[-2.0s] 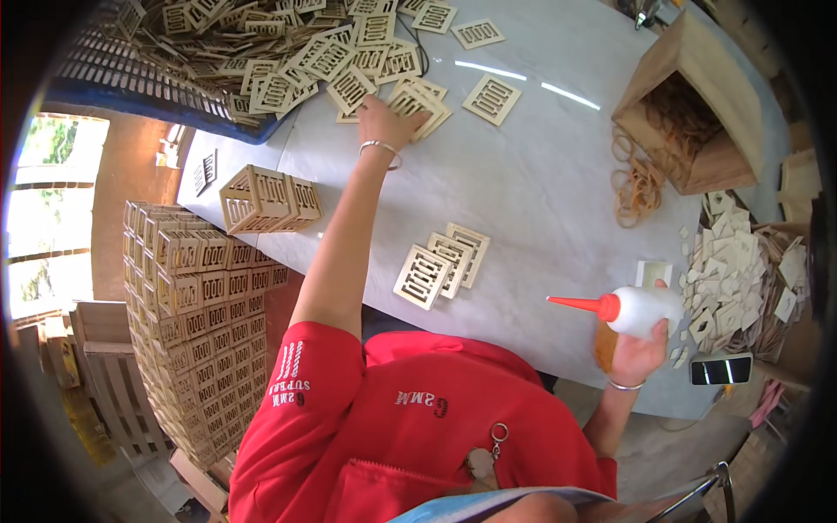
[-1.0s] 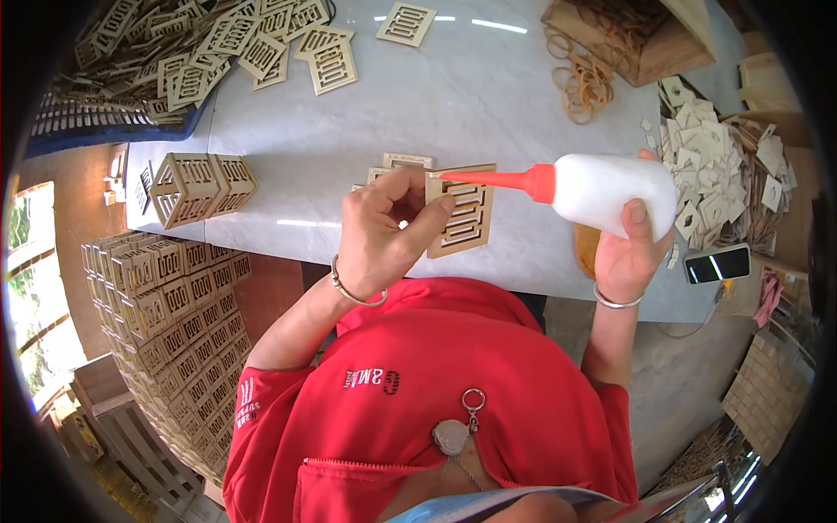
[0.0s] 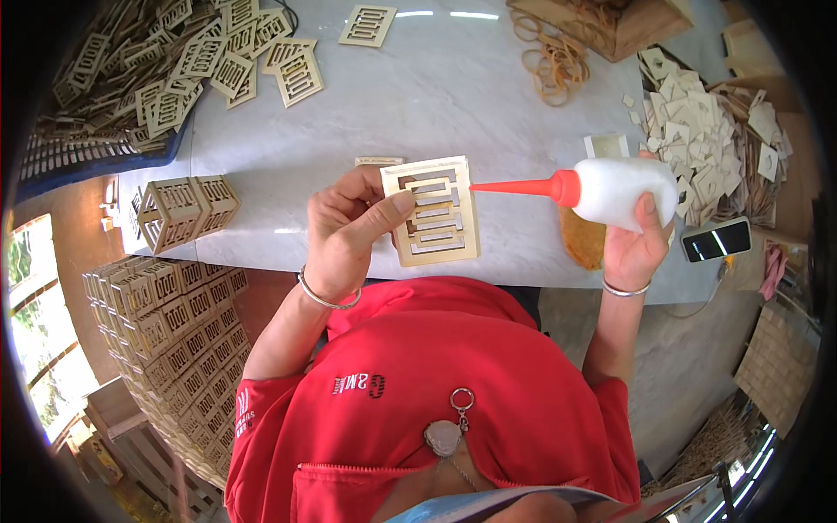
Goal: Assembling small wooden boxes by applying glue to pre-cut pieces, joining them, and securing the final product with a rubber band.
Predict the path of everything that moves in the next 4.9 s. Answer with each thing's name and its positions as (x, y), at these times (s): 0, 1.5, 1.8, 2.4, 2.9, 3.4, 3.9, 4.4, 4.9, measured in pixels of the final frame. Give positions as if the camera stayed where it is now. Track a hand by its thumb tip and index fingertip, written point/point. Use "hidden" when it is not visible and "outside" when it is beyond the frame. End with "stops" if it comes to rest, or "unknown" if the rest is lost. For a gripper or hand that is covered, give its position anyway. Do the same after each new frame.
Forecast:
white glue bottle with red nozzle: (616, 192) (646, 216) stops
slotted wooden panel: (432, 212) (457, 215) stops
slotted wooden panel: (348, 224) (348, 224) (348, 224) (348, 224) (348, 224) (348, 224) (348, 224) (349, 223) (406, 210)
square wooden base with a hole: hidden (682, 196) (680, 197) (519, 208) (469, 197) (467, 181) (457, 175) stops
left hand: (405, 194)/(410, 190) (431, 207)/(418, 177) (423, 210)/(410, 175) (494, 197)/(496, 191) (450, 186)/(445, 179) (439, 251)/(447, 230) (431, 252)/(436, 231) (353, 226)/(324, 216) (396, 195)/(381, 201)
right hand: (649, 195)/(645, 154) (672, 206)/(687, 184) (671, 206)/(690, 182) (541, 228)/(514, 192) (494, 234)/(484, 204) (493, 182)/(494, 175) (481, 177)/(486, 170) stops

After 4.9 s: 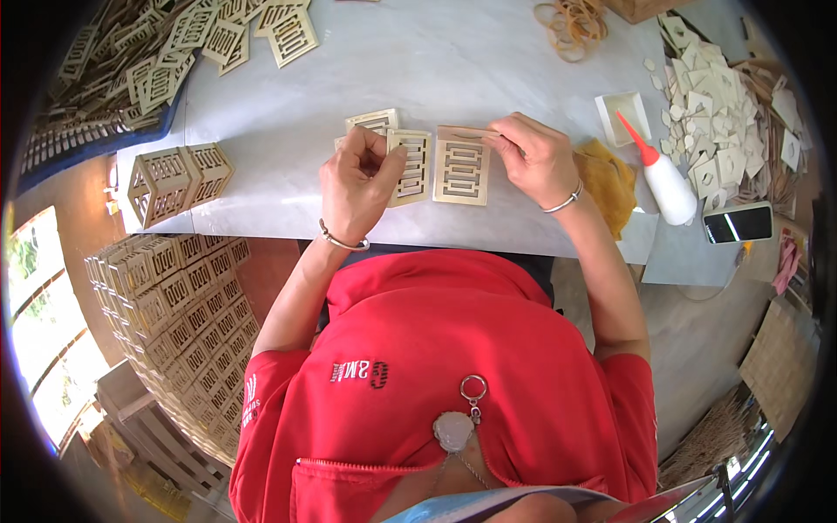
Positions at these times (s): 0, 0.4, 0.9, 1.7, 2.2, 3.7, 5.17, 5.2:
slotted wooden panel: (407, 167) (422, 167) (435, 169) (433, 170) (433, 170) (433, 170) hidden hidden
slotted wooden panel: (341, 146) (341, 146) (341, 146) (363, 164) (538, 187) (503, 176) hidden hidden
slotted wooden panel: (374, 128) (374, 128) (374, 128) (374, 128) (374, 128) (374, 128) (475, 174) (475, 174)
left hand: (398, 152)/(381, 160) (420, 154)/(408, 151) (436, 158)/(425, 143) (369, 199)/(346, 132) (487, 200)/(453, 107) (410, 150)/(376, 92) (440, 176)/(436, 154) (440, 176)/(436, 154)
right hand: (490, 136)/(497, 132) (490, 137)/(492, 133) (489, 142)/(487, 137) (543, 181)/(547, 162) (535, 219)/(527, 205) (538, 225)/(554, 185) (501, 216)/(483, 148) (500, 216)/(482, 148)

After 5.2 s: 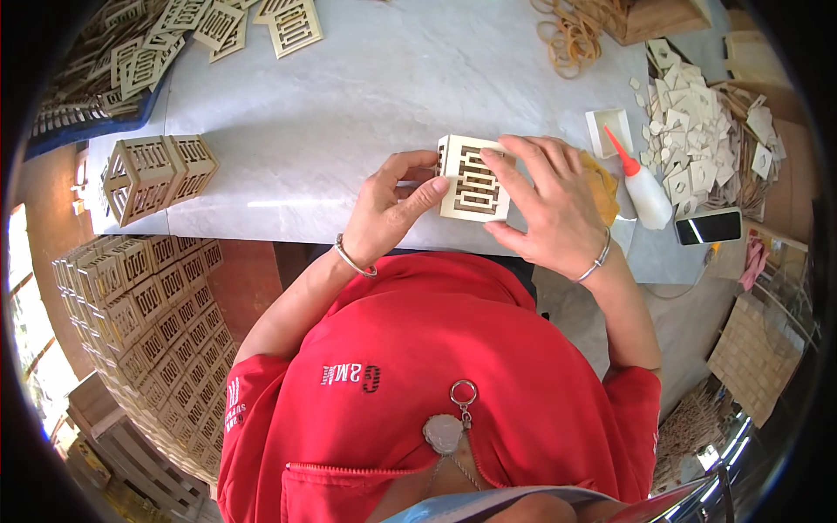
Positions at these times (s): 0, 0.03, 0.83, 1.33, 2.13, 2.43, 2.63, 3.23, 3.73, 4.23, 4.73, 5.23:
slotted wooden panel: (475, 179) (475, 179) (474, 181) (460, 241) hidden hidden hidden hidden hidden hidden hidden hidden
square wooden base with a hole: (477, 145) (477, 145) (477, 145) (477, 145) (477, 145) (462, 171) (465, 166) (468, 155) (468, 155) (468, 155) (468, 155) (458, 157)
small slotted wooden box: (472, 178) (472, 178) (471, 180) (459, 237) (467, 187) (466, 187) (470, 181) (479, 158) (479, 158) (479, 158) (479, 158) (462, 163)
tan rubber band: hidden hidden hidden hidden hidden hidden hidden hidden (527, 65) (473, 186) (462, 200) hidden
left hand: (444, 180)/(434, 158) (444, 180)/(435, 158) (444, 182)/(434, 166) (429, 240)/(422, 223) (415, 209)/(415, 139) (423, 207)/(437, 139) (424, 204)/(438, 138) (408, 200)/(412, 114) (451, 85)/(442, 38) (402, 153)/(377, 165) (409, 164)/(404, 161) (411, 168)/(424, 154)
right hand: (501, 220)/(491, 155) (500, 221)/(490, 155) (499, 194)/(498, 164) (485, 252)/(487, 216) (500, 217)/(511, 152) (485, 211)/(496, 147) (488, 208)/(495, 144) (540, 123)/(545, 95) (544, 78)/(547, 77) (532, 193)/(561, 184) (500, 193)/(509, 174) (531, 133)/(529, 123)

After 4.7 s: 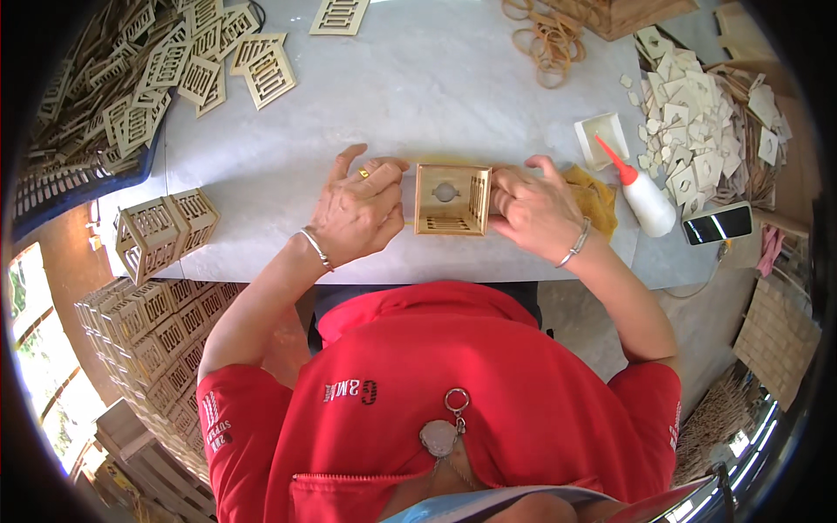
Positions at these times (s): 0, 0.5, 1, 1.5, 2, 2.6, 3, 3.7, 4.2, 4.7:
small slotted wooden box: (451, 200) (443, 199) (441, 202) (441, 202) (443, 205) (446, 206) (446, 197) (446, 197) (447, 200) (447, 180)
tan rubber band: hidden hidden (483, 166) (440, 204) (441, 239) (445, 240) (444, 232) (444, 232) (444, 236) (448, 180)
left hand: (393, 204)/(388, 201) (398, 205)/(407, 192) (437, 175)/(434, 123) (390, 234)/(374, 198) (408, 239)/(393, 233) (422, 238)/(404, 214) (396, 181)/(397, 173) (406, 238)/(400, 152) (410, 225)/(412, 160) (416, 227)/(410, 161)
right hand: (490, 219)/(496, 199) (516, 154)/(512, 143) (506, 165)/(507, 158) (489, 247)/(513, 209) (475, 241)/(498, 240) (477, 232)/(491, 220) (502, 177)/(495, 184) (483, 231)/(497, 151) (468, 229)/(475, 164) (471, 224)/(472, 173)

